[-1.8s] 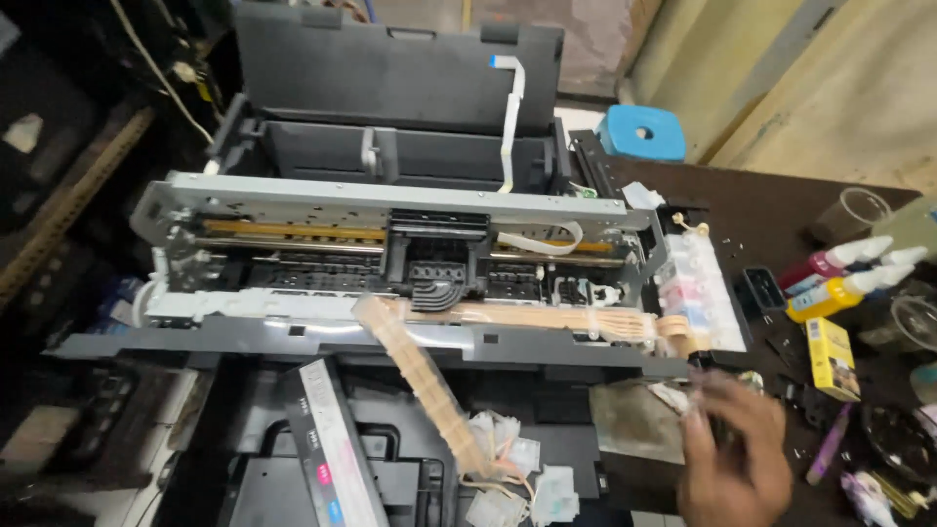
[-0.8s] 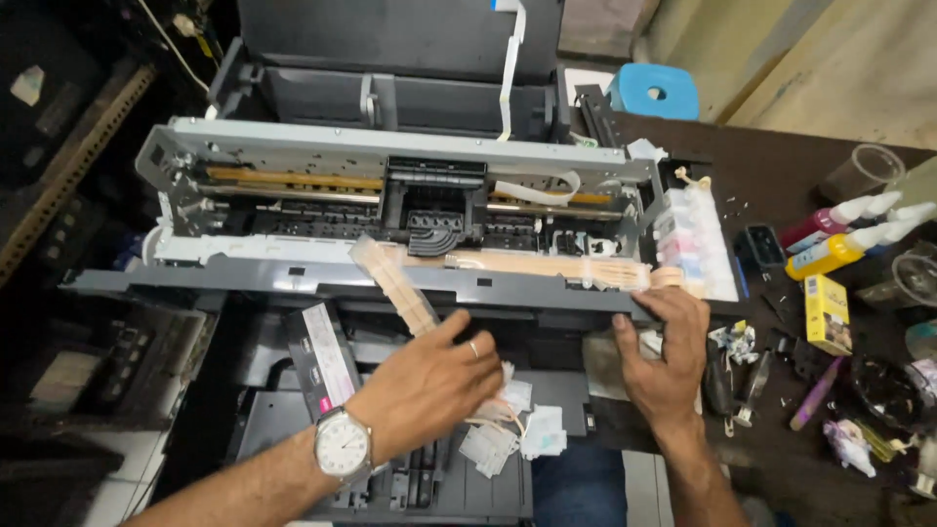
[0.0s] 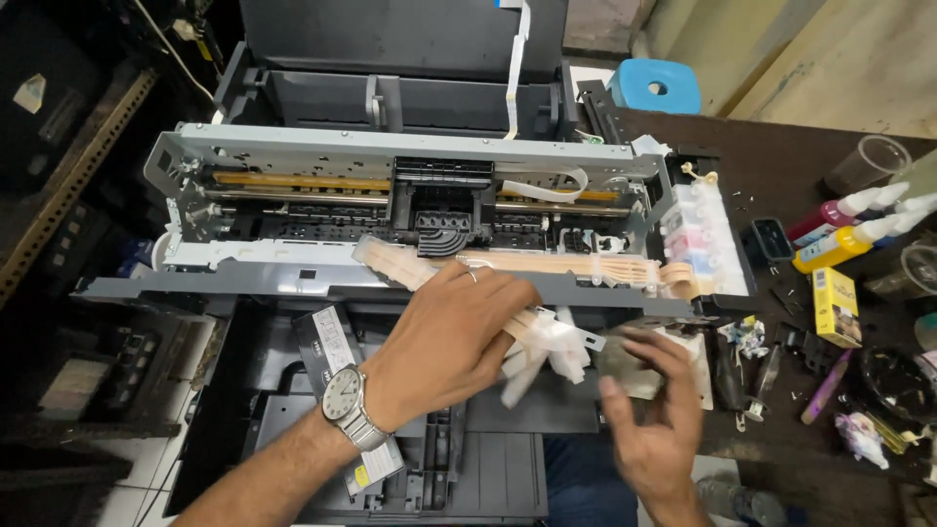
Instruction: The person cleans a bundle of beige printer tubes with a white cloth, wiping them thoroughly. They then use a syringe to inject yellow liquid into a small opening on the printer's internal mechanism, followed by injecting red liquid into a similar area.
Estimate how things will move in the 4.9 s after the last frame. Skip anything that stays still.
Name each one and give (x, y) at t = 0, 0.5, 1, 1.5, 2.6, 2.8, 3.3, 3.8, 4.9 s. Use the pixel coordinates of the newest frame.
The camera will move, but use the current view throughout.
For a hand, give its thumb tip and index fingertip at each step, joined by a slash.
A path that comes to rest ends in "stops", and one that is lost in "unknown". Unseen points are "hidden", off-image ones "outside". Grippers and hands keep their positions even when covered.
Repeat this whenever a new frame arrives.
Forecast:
beige ink tube bundle with white dampers: (520, 325) (531, 338) (520, 343) (531, 347) (533, 350) (534, 354) (528, 349) (542, 350) (541, 355)
left hand: (496, 323)/(516, 325) (497, 313)/(541, 305) (491, 337)/(545, 306) (503, 331)/(538, 311) (517, 356)/(538, 334) (516, 357)/(542, 336) (516, 351)/(528, 338) (520, 349)/(527, 337) (526, 341)/(553, 319)
right hand: (604, 378)/(626, 338) (572, 390)/(562, 352) (580, 372)/(584, 346) (570, 359)/(557, 345) (601, 340)/(579, 330) (604, 351)/(580, 339) (584, 366)/(557, 326) (593, 387)/(570, 331) (556, 349)/(548, 326)

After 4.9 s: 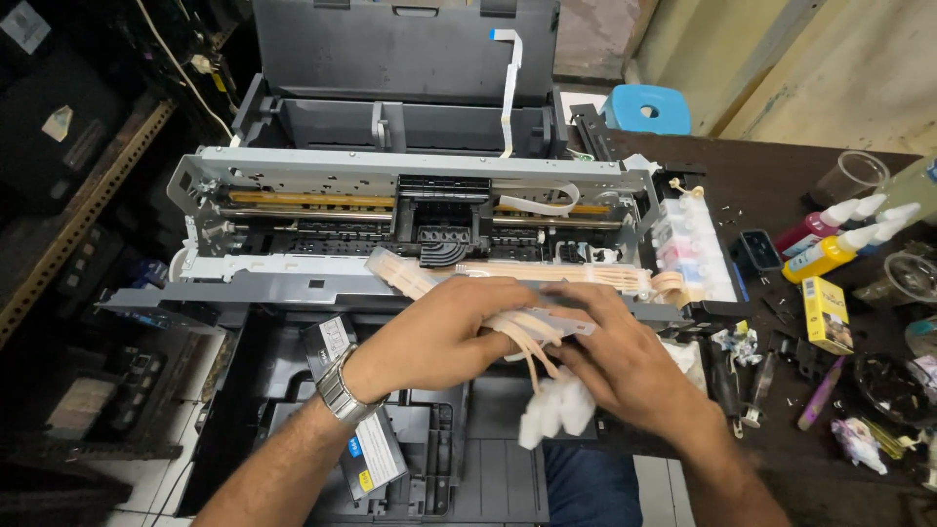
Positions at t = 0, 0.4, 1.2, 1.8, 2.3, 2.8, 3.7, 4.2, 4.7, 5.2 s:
beige ink tube bundle with white dampers: (539, 359) (536, 317) (528, 269) (538, 261) (549, 266) (556, 274) (555, 283) (543, 280) (544, 287) (551, 286)
left hand: (523, 339)/(548, 318) (516, 310)/(537, 288) (524, 219)/(540, 239) (541, 218)/(546, 241) (540, 219)/(539, 246) (537, 221)/(531, 242) (536, 241)/(527, 266) (538, 241)/(532, 265) (530, 256)/(524, 276) (535, 259)/(543, 277)
right hand: (552, 348)/(543, 327) (588, 343)/(604, 304) (546, 347)/(583, 304) (544, 348)/(560, 292) (596, 298)/(548, 299) (626, 312)/(587, 275) (592, 372)/(578, 330) (591, 361)/(568, 404) (597, 390)/(602, 441) (627, 314)/(610, 375)

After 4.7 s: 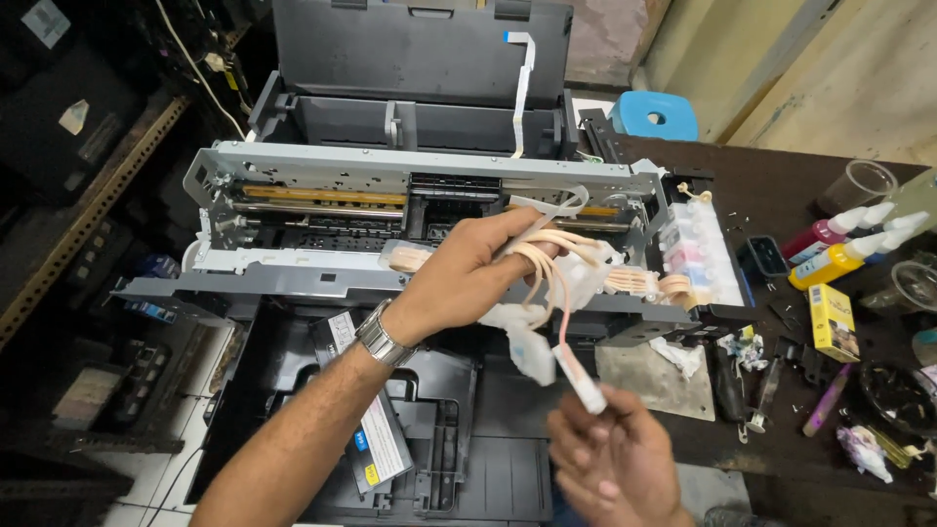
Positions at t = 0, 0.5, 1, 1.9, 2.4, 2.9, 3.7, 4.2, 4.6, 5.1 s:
beige ink tube bundle with white dampers: (553, 284) (560, 284) (553, 283) (552, 280) (539, 291) (539, 299) (543, 306) (545, 314) (549, 300) (541, 312)
left hand: (541, 252)/(535, 271) (546, 255)/(553, 273) (550, 248)/(559, 265) (545, 256)/(556, 266) (532, 263)/(551, 264) (543, 269)/(556, 271) (554, 278)/(562, 280) (540, 281)/(558, 285) (532, 274)/(548, 280) (545, 286)/(561, 292)
right hand: (604, 388)/(607, 438) (634, 314)/(616, 373) (572, 374)/(585, 335) (569, 352)/(577, 341) (533, 377)/(535, 374) (536, 371)/(577, 330) (556, 347)/(560, 313) (538, 368)/(571, 304) (570, 354)/(586, 315) (559, 354)/(565, 317)

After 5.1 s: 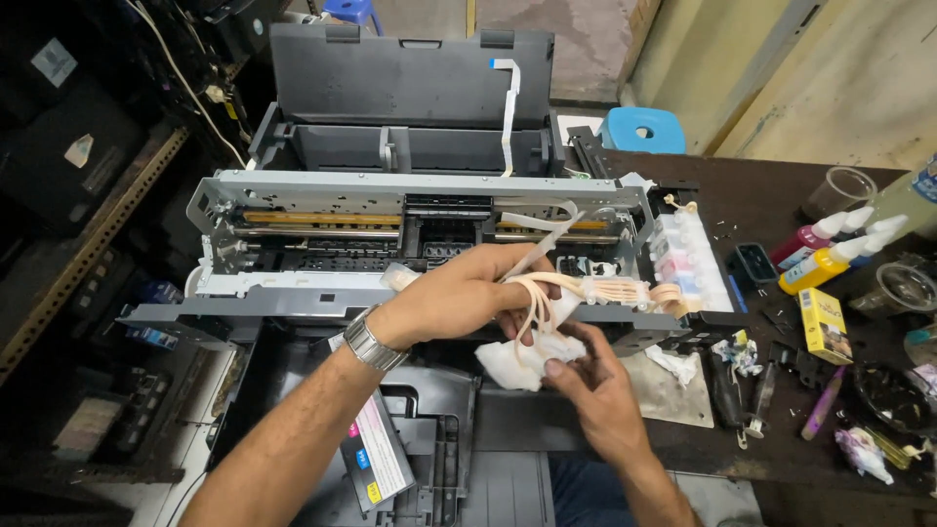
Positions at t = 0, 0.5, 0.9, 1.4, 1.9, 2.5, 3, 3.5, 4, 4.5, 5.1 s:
beige ink tube bundle with white dampers: (534, 322) (540, 318) (516, 319) (510, 353) (505, 364) (542, 358) (523, 336) (478, 334) (477, 336) (414, 336) (435, 332)
left hand: (536, 296)/(551, 302) (516, 292)/(525, 280) (474, 295)/(497, 281) (478, 321)/(495, 314) (452, 318)/(463, 314) (424, 358)/(471, 322) (539, 448)/(525, 416) (513, 324)/(500, 294) (496, 339)/(496, 315) (412, 341)/(457, 291) (451, 344)/(444, 290)
right hand: (554, 363)/(560, 327) (508, 384)/(531, 334) (510, 397)/(543, 349) (502, 423)/(536, 382) (514, 427)/(554, 376) (574, 388)/(602, 336) (566, 352)/(589, 321) (513, 352)/(535, 324) (573, 385)/(614, 332) (563, 381)/(565, 344) (523, 381)/(556, 325)

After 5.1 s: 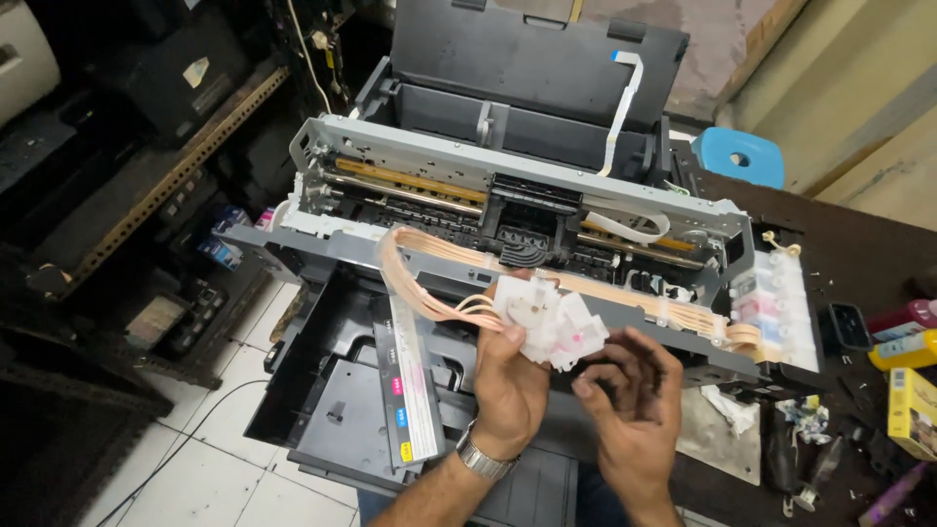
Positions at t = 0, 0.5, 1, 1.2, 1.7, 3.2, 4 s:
beige ink tube bundle with white dampers: (505, 315) (528, 316) (532, 319) (532, 324) (555, 336) (543, 365) (552, 368)
left hand: (521, 331)/(521, 276) (560, 338)/(539, 290) (561, 333)/(542, 293) (564, 337)/(547, 298) (606, 397)/(590, 340) (549, 330)/(552, 299) (558, 315)/(565, 291)
right hand: (580, 385)/(627, 337) (576, 369)/(618, 317) (554, 391)/(658, 340) (542, 390)/(587, 335) (599, 376)/(632, 326) (575, 403)/(584, 353) (611, 435)/(644, 382)

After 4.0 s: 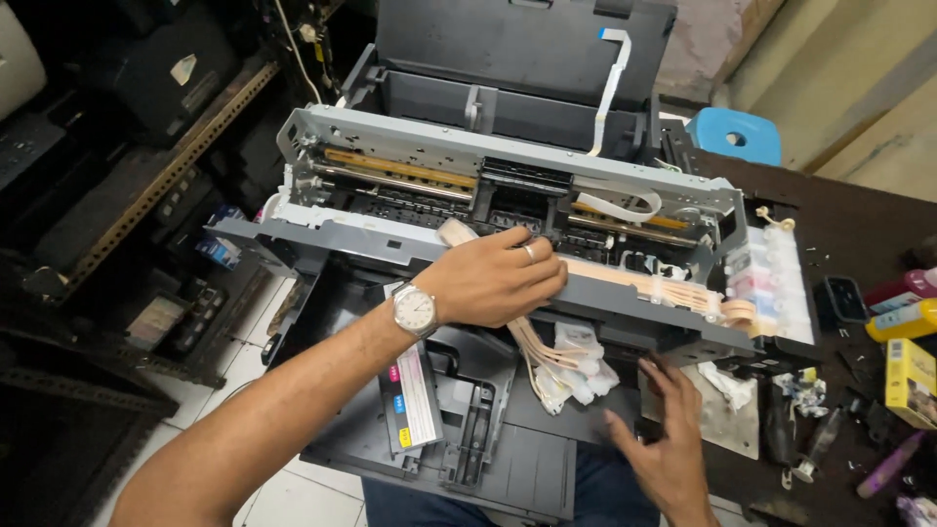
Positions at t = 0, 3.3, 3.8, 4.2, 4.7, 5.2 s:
beige ink tube bundle with white dampers: (545, 348) (579, 357) stops
translucent ink tank unit in black holder: (770, 281) (828, 274) (814, 291) (825, 305) (803, 293) (823, 293)
left hand: (552, 297)/(559, 273) (458, 394)/(473, 372) (760, 333)/(751, 321) (787, 313)/(787, 305) (760, 323)/(761, 318) (781, 296)/(794, 297)
right hand: (610, 416)/(641, 363) (772, 345)/(853, 344) (802, 357)/(816, 358) (801, 351)/(794, 370) (828, 366)/(817, 381) (936, 303)/outside

